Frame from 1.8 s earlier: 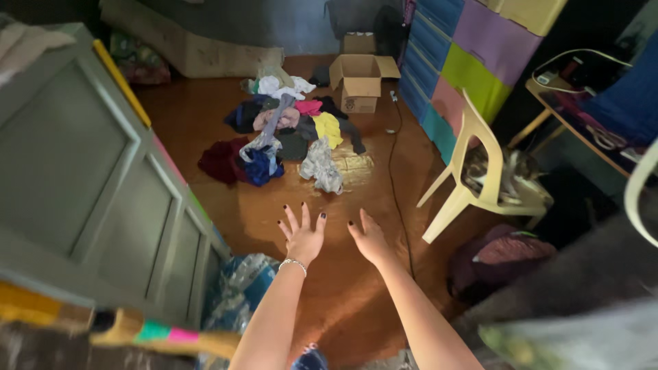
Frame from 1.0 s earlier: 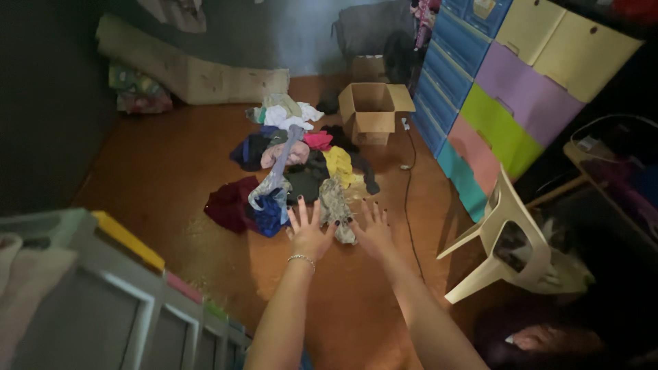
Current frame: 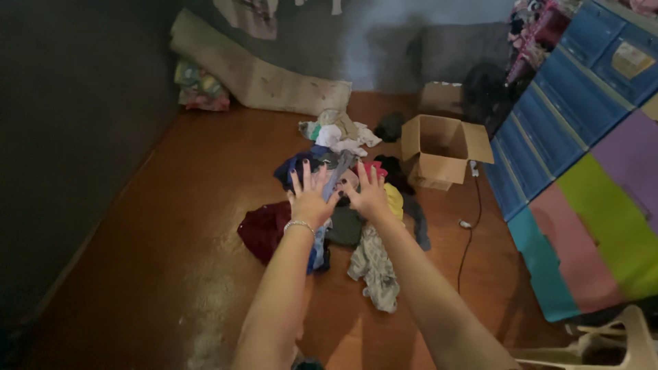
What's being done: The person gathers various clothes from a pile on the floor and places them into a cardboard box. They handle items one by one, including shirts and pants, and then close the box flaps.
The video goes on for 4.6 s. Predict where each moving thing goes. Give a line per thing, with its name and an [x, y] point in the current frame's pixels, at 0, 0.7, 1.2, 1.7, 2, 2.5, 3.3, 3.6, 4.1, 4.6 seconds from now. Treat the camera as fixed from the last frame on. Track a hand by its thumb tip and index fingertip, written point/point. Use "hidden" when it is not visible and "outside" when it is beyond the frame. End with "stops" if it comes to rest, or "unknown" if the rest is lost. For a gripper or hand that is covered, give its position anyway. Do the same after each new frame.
left hand: [341, 198]/[326, 168] [291, 144]/[281, 120] [259, 95]/[250, 73] [258, 78]/[261, 59] [268, 59]/[273, 43] [307, 49]/[319, 33] [336, 63]/[350, 52] [340, 73]/[356, 63] [357, 94]/[373, 86] [374, 121]/[388, 112]
right hand: [341, 185]/[355, 159] [302, 130]/[321, 116] [269, 81]/[287, 73] [287, 74]/[308, 78] [283, 53]/[302, 52] [320, 34]/[341, 41] [345, 48]/[356, 64] [346, 62]/[356, 77] [370, 86]/[381, 101] [389, 118]/[392, 132]

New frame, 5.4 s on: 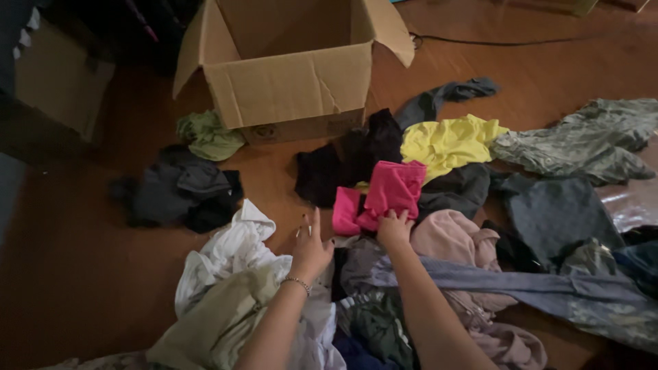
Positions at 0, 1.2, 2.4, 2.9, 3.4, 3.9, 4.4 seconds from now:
hot pink garment: [383, 195] [352, 43] hidden hidden hidden hidden hidden
light gray garment: [357, 262] [357, 262] [349, 261] [362, 223] [337, 171] [326, 19] [274, 42]
left hand: [333, 239]/[314, 203] [322, 74]/[298, 54] [350, 234]/[342, 220] [370, 255]/[346, 212] [317, 179]/[331, 175] [309, 42]/[273, 25] [320, 126]/[320, 115]
right hand: [370, 221]/[373, 210] [339, 41]/outside [339, 258]/[358, 238] [363, 193]/[358, 189] [388, 138]/[372, 144] outside [390, 64]/[378, 70]

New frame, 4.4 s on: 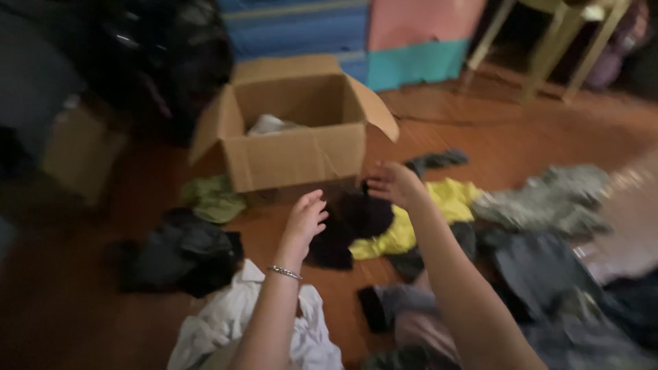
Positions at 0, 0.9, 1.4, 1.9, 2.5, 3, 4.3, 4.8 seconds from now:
lavender patterned garment: [432, 303] [552, 344] [527, 324] [502, 321] [421, 252] [370, 234] [283, 131] [283, 131]
pale pink garment: [422, 334] [422, 334] [422, 334] [422, 334] [422, 334] [422, 334] [422, 334] [445, 314]
left hand: [321, 199]/[320, 189] [466, 295]/[464, 281] [478, 300]/[480, 290] [464, 290]/[470, 288] [415, 233]/[427, 233] [337, 210]/[354, 214] [369, 238]/[365, 235] [454, 317]/[449, 308]
right hand: [378, 154]/[368, 156] [493, 311]/[493, 307] [520, 310]/[526, 291] [527, 305]/[538, 297] [481, 276]/[471, 266] [463, 213]/[443, 204] [441, 251]/[432, 246] [453, 330]/[486, 309]

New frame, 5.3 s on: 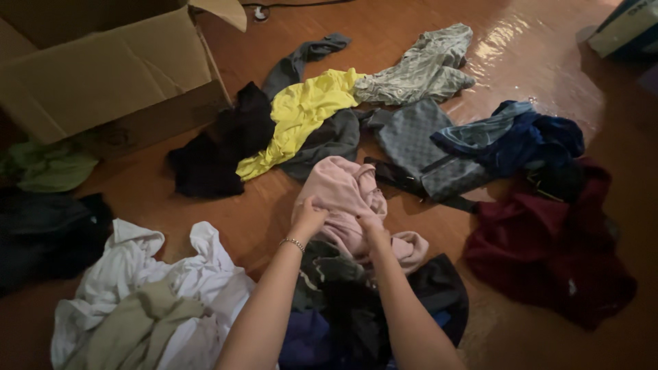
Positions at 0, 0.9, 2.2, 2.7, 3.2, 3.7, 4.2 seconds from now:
pale pink garment: [342, 200] [313, 141] [253, 118] outside [61, 23] stops
dark gray-green garment: [331, 272] [331, 272] [331, 272] [331, 272] [331, 272] [299, 259] [302, 230]
left hand: [331, 205]/[316, 190] [280, 138]/[287, 133] [157, 121]/[201, 107] outside/[58, 50] [273, 166]/[275, 165] [309, 201]/[303, 198] [299, 198]/[303, 201]
right hand: [351, 202]/[359, 218] [351, 166]/[306, 178] [289, 120]/[274, 117] outside [326, 165]/[324, 172] [296, 260]/[315, 212] [309, 183]/[290, 193]

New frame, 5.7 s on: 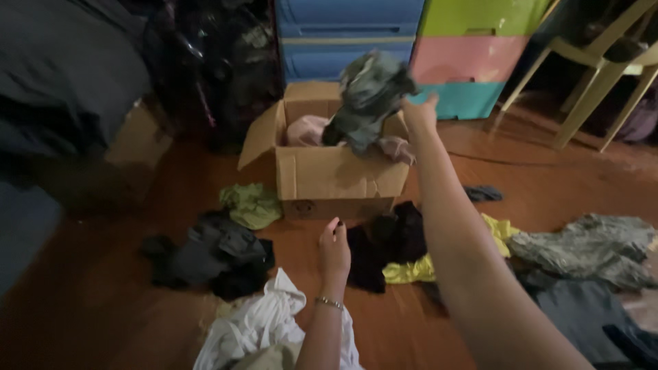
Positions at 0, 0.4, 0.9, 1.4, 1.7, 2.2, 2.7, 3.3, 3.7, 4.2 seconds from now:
dark gray-green garment: [368, 98] [357, 138] stops
black garment: [382, 247] [382, 247] [382, 247] [382, 247] [382, 245] [443, 310] [373, 250] [373, 129] [364, 146] [364, 146]
open cardboard box: [334, 154] [334, 154] [334, 154] [334, 154] [334, 154] [334, 154] [334, 154] [334, 154] [334, 154] [349, 145]
left hand: [342, 219]/[337, 214] [368, 233]/[352, 223] [381, 265]/[373, 256] [400, 252]/[382, 228] [398, 263]/[390, 260] [430, 257]/[441, 264] [330, 171]/[333, 190] [319, 115]/[303, 127] [336, 131]/[319, 134] [319, 134]/[318, 136]
right hand: [394, 84]/[422, 81] [389, 213]/[392, 208] [429, 274]/[430, 268] [414, 315]/[417, 309] [434, 317]/[432, 310] [452, 265]/[436, 265] [414, 207]/[388, 214] [411, 82]/[395, 107] [408, 147]/[420, 175] [376, 134]/[375, 151]

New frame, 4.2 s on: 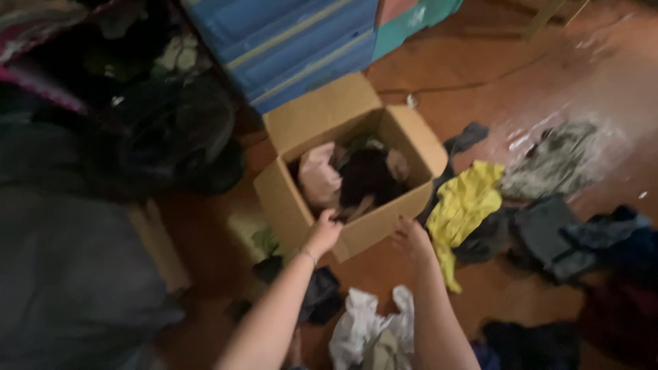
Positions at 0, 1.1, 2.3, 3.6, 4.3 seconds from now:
yellow shirt: [464, 206] [464, 206] [422, 246] [338, 170] [340, 176]
open cardboard box: [353, 177] [351, 184] [351, 184] [351, 184] [370, 152]
left hand: [344, 218]/[335, 205] [397, 303]/[396, 293] [367, 285]/[381, 283] [327, 201]/[316, 177] [318, 139]/[322, 126]
right hand: [399, 208]/[395, 207] [431, 318]/[434, 317] [422, 258]/[448, 267] [344, 187]/[349, 181] [338, 215]/[350, 197]

